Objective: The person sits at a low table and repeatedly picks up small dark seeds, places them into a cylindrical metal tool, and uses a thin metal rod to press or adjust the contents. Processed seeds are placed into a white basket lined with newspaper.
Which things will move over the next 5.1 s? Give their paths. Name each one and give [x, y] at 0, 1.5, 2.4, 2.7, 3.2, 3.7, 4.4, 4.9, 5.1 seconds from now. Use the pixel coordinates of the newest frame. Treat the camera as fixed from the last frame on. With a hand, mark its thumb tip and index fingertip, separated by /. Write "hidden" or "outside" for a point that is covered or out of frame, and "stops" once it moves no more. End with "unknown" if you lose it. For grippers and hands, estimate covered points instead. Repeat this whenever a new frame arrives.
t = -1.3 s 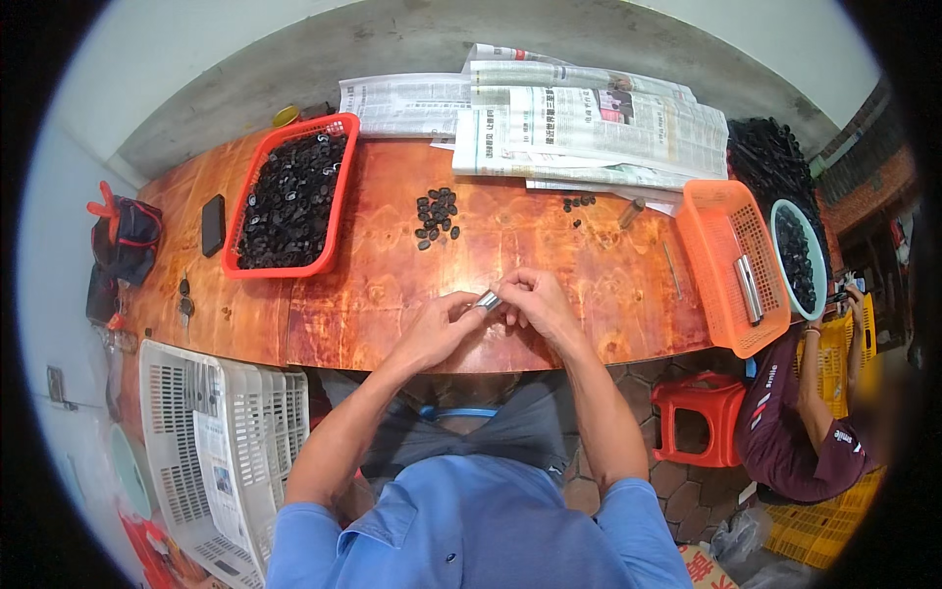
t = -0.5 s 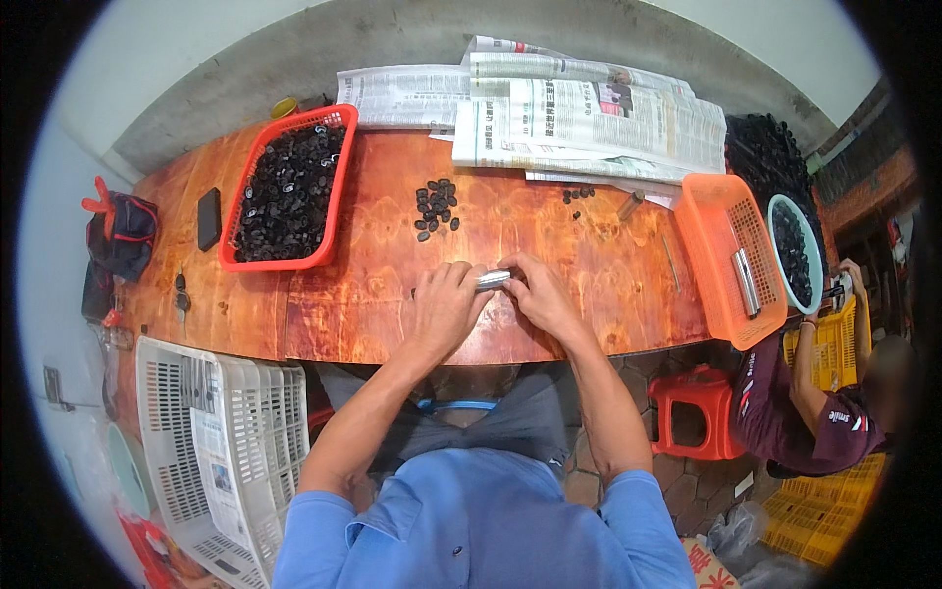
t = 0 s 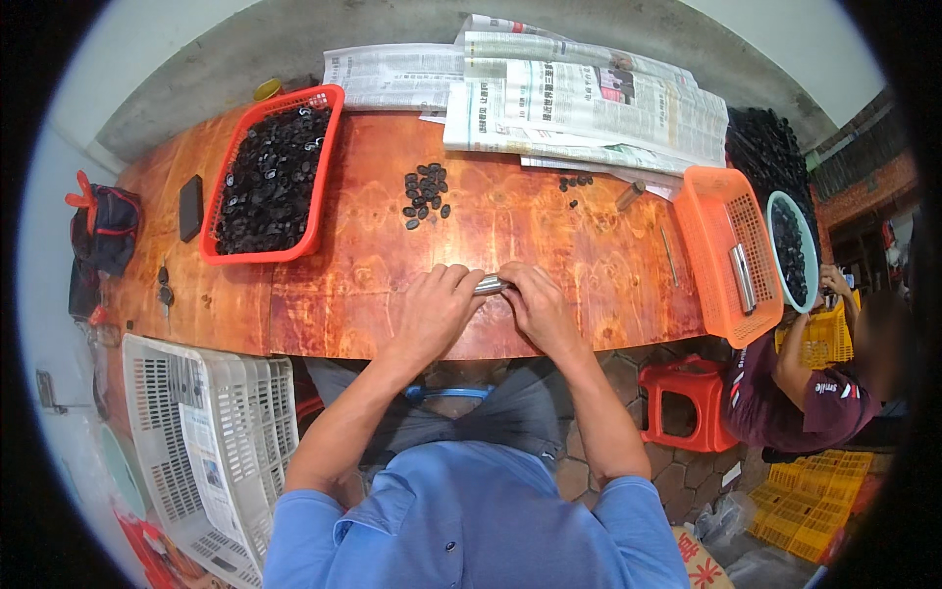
shiny metal tube: [474, 286] [478, 278] [428, 292] [437, 290] [426, 288] [444, 293] [443, 309] stops
left hand: [480, 299]/[482, 276] [478, 292]/[472, 270] [420, 259]/[444, 269] [425, 257]/[449, 268] [402, 254]/[436, 253] [446, 309]/[454, 280] [423, 278]/[454, 273] [435, 288]/[451, 275] [439, 291]/[452, 278]
right hand: [509, 290]/[508, 276] [497, 223]/[507, 210] [505, 223]/[506, 221] [502, 225]/[504, 224] stops

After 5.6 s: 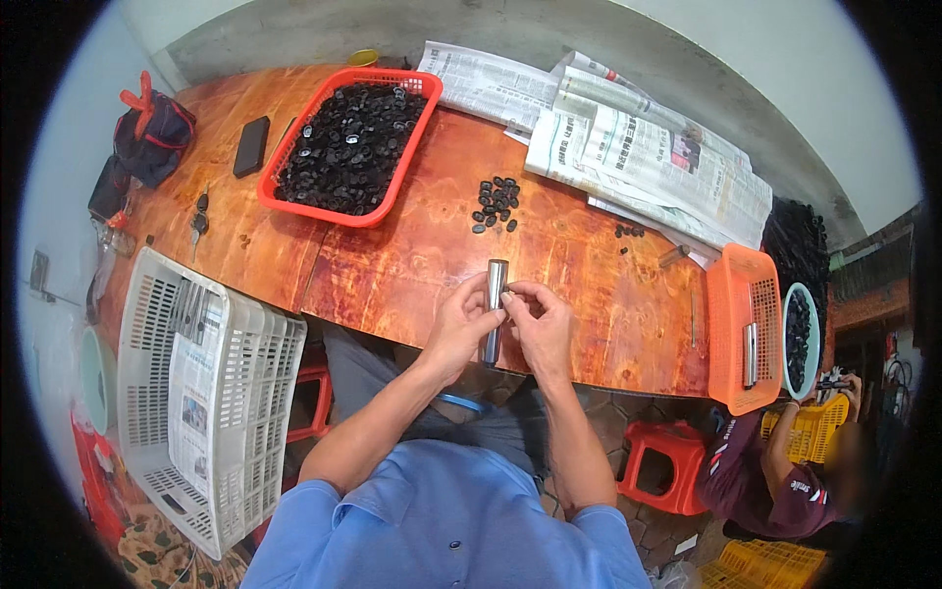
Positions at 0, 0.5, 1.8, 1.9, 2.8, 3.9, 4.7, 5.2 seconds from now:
thin metal rod: [692, 315] [692, 315] [687, 305] [689, 309] [535, 320] hidden [530, 337] [525, 337]
small black oval piece: [506, 294] [546, 290] [554, 290] stops
left hand: [502, 310]/[496, 273] [490, 304]/[504, 287] [481, 309]/[496, 290] [484, 310]/[498, 292] [490, 315]/[501, 292] [497, 319]/[503, 291] [484, 313]/[502, 296] [487, 313]/[504, 298]
right hand: [507, 296]/[511, 287] [552, 294]/[553, 286] [699, 325]/[704, 316] [697, 324]/[702, 316] [536, 318]/[524, 311] [498, 322]/[497, 314] [522, 333]/[516, 327] [519, 328]/[512, 321]

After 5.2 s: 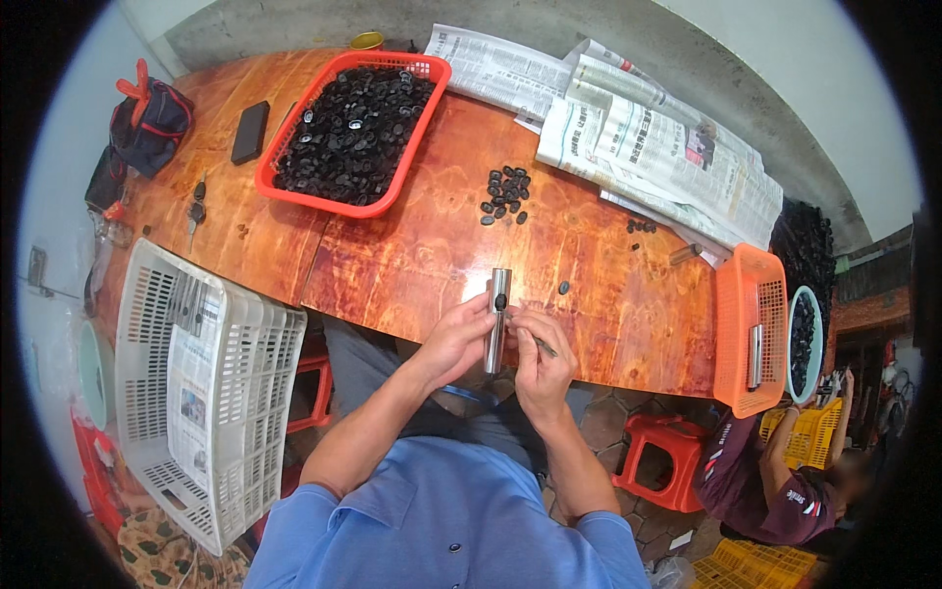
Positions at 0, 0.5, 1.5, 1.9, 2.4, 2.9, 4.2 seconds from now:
shiny metal tube: [497, 321] [497, 321] [495, 316] [498, 319] [502, 301] [488, 316] [500, 319]
thin metal rod: [536, 339] [534, 335] [547, 337] [535, 328] hidden hidden [691, 296]
small black oval piece: [564, 287] [564, 287] [564, 287] [564, 287] [564, 287] [564, 287] [527, 302]
right hand: [527, 327]/[520, 319] [522, 325]/[519, 317] [538, 329]/[535, 321] [524, 319]/[519, 312] [503, 329]/[501, 320] [681, 292]/[681, 292] [533, 311]/[538, 293]

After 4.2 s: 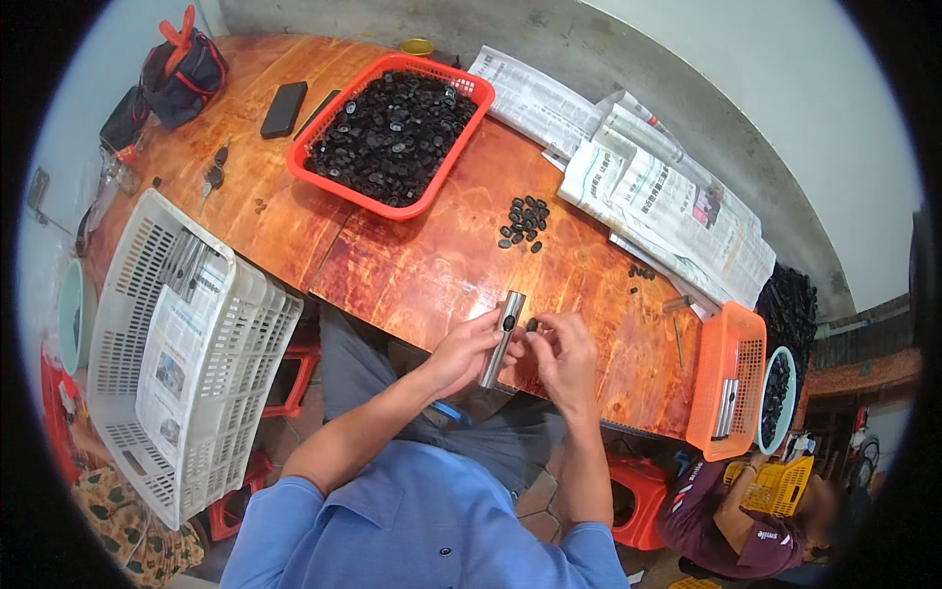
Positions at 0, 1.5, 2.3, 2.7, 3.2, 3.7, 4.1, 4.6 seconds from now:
shiny metal tube: [502, 339] [520, 371] [505, 315] [506, 325] stops
left hand: [503, 332]/[518, 310] [521, 374]/[528, 380] [503, 327]/[514, 305] [497, 333]/[511, 312] [501, 336]/[509, 314] [499, 348]/[509, 323] [503, 337]/[509, 313] [504, 337]/[511, 313]
right hand: [535, 335]/[543, 319] [536, 363]/[541, 340] [535, 322]/[535, 308] [534, 334]/[536, 322] [527, 279]/[539, 276] [528, 290]/[544, 279] [535, 280]/[547, 270] [535, 281]/[549, 270]

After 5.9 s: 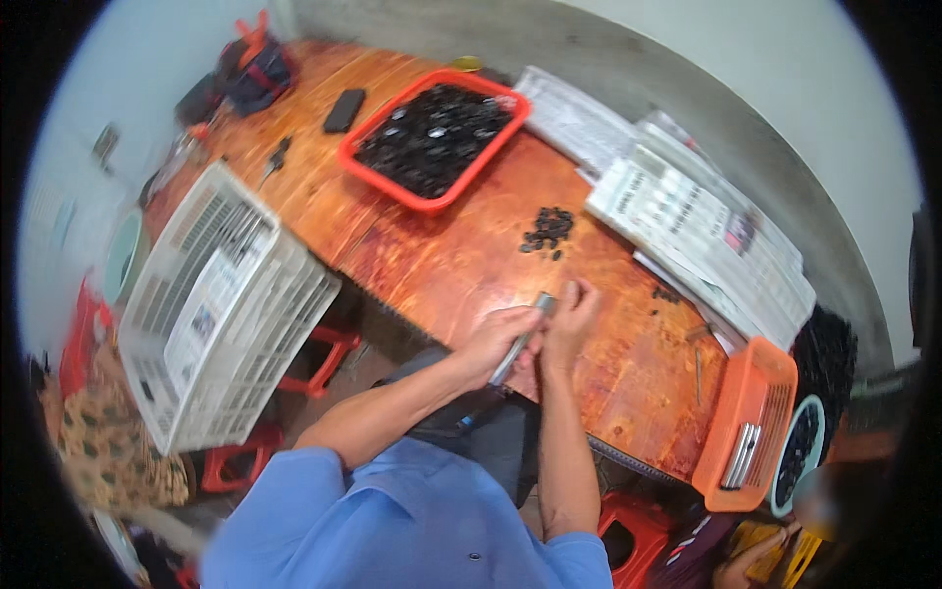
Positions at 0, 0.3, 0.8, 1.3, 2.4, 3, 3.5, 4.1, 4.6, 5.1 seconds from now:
shiny metal tube: [521, 340] [530, 350] [524, 354] [471, 327] [400, 273] [458, 277] [478, 300] [482, 308] [467, 322] [441, 306]
small black oval piece: hidden hidden hidden hidden hidden [465, 259] [490, 288] hidden hidden hidden
left hand: [534, 309]/[546, 324] [542, 314]/[555, 335] [534, 317]/[550, 345] [466, 289]/[494, 300] [393, 243]/[418, 254] [450, 257]/[473, 242] [476, 297]/[488, 266] [484, 319]/[490, 279] [476, 302]/[495, 301] [445, 272]/[463, 292]
right hand: [574, 284]/[575, 284] [588, 285]/[587, 283] [589, 274]/[589, 275] [586, 265]/[589, 265] [601, 285]/[600, 288] [573, 293]/[577, 290] [513, 304]/[524, 287] [498, 302]/[505, 292] [523, 309]/[526, 301] [301, 445]/[264, 431]

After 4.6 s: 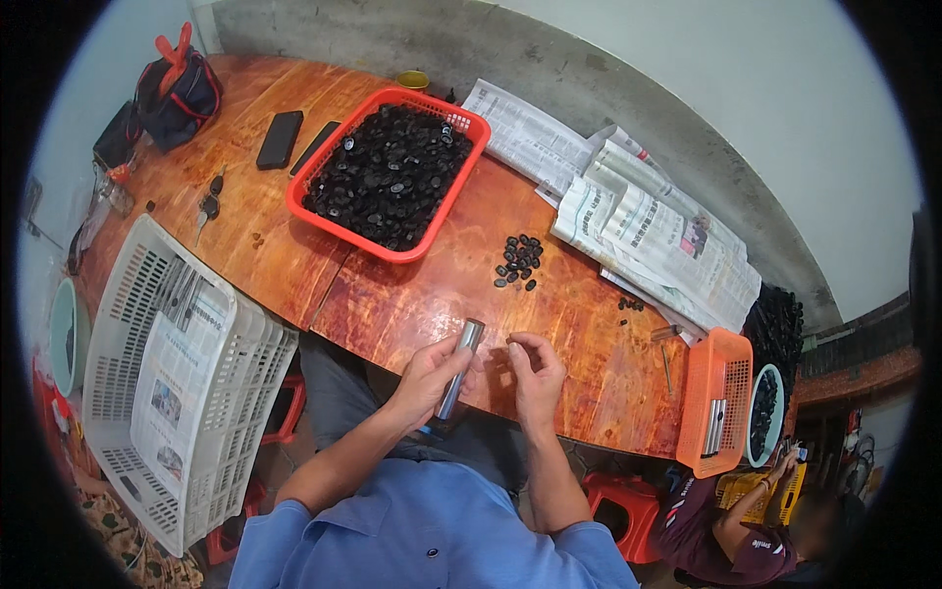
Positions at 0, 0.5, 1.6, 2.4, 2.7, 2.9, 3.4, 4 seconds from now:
shiny metal tube: [458, 370] [427, 357] [441, 364] [462, 372] [468, 376] stops
thin metal rod: [665, 370] [665, 370] [665, 370] [643, 370] [598, 357] [585, 357] [593, 357] [559, 364]
left hand: [465, 350]/[480, 343] [426, 323]/[446, 338] [434, 330]/[460, 347] [455, 353]/[480, 352] [459, 362]/[481, 353] [459, 364]/[481, 352] [469, 366]/[483, 354] [467, 361]/[482, 366]
right hand: [510, 347]/[511, 338] [431, 581]/outside [632, 364]/[638, 356] [641, 375]/[646, 360] [597, 364]/[596, 346] [587, 360]/[584, 343] [594, 361]/[594, 350] [559, 365]/[560, 355]

